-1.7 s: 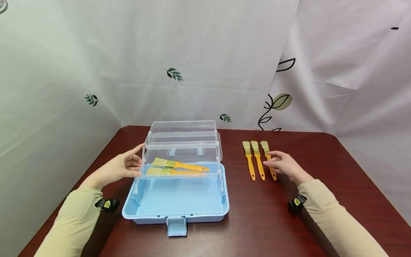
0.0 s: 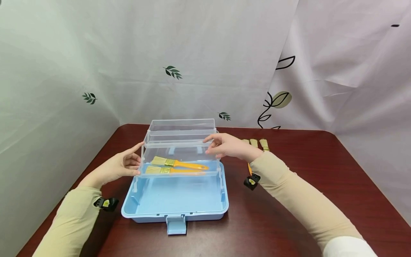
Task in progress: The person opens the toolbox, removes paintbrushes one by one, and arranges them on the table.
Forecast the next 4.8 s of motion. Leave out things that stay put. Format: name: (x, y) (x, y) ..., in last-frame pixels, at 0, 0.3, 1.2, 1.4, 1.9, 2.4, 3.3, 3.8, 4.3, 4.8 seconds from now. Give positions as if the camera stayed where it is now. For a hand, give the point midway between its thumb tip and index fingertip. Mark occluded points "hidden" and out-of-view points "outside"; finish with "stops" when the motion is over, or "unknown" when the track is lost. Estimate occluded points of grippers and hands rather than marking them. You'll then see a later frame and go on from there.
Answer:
right hand: (201, 149) (192, 154) (181, 162) (181, 163) (180, 164) (180, 165) (177, 165) (175, 164) (173, 166) (182, 163)

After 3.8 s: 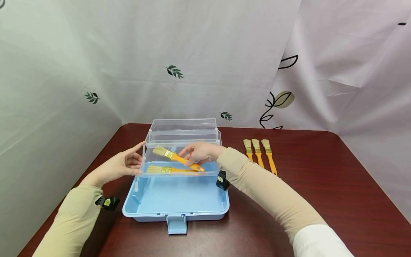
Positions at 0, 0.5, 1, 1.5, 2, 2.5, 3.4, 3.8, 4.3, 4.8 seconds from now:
yellow-handled paintbrush: (178, 158) (174, 161) (182, 157) (196, 160) (210, 163) (228, 164) (255, 157) (270, 154) (282, 152) (284, 156)
right hand: (177, 163) (174, 166) (184, 163) (196, 168) (209, 170) (226, 171) (255, 161) (270, 156) (281, 155) (284, 158)

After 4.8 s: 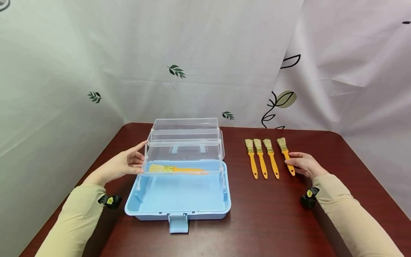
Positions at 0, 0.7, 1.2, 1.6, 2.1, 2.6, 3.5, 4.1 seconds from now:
right hand: (286, 158) (283, 161) (280, 162) (281, 163) (282, 162) (284, 159) (261, 165) (236, 161)

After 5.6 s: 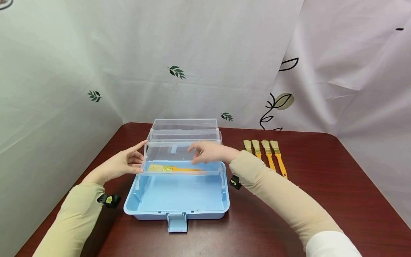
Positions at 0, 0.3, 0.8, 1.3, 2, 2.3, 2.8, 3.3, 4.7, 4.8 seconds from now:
yellow-handled paintbrush: (177, 169) (177, 169) (177, 169) (177, 169) (178, 168) (179, 168) (178, 168) (179, 167) (176, 154) (175, 153)
right hand: (185, 159) (182, 162) (180, 164) (181, 166) (179, 168) (179, 169) (179, 170) (178, 169) (176, 158) (175, 157)

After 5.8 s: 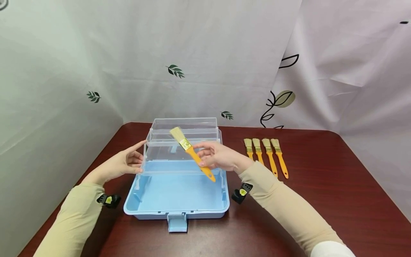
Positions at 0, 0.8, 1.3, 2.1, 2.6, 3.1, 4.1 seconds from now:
yellow-handled paintbrush: (193, 153) (224, 161) (244, 161) (275, 154) (290, 154) (295, 155) (291, 158)
right hand: (191, 157) (222, 164) (243, 163) (276, 157) (289, 154) (295, 156) (292, 160)

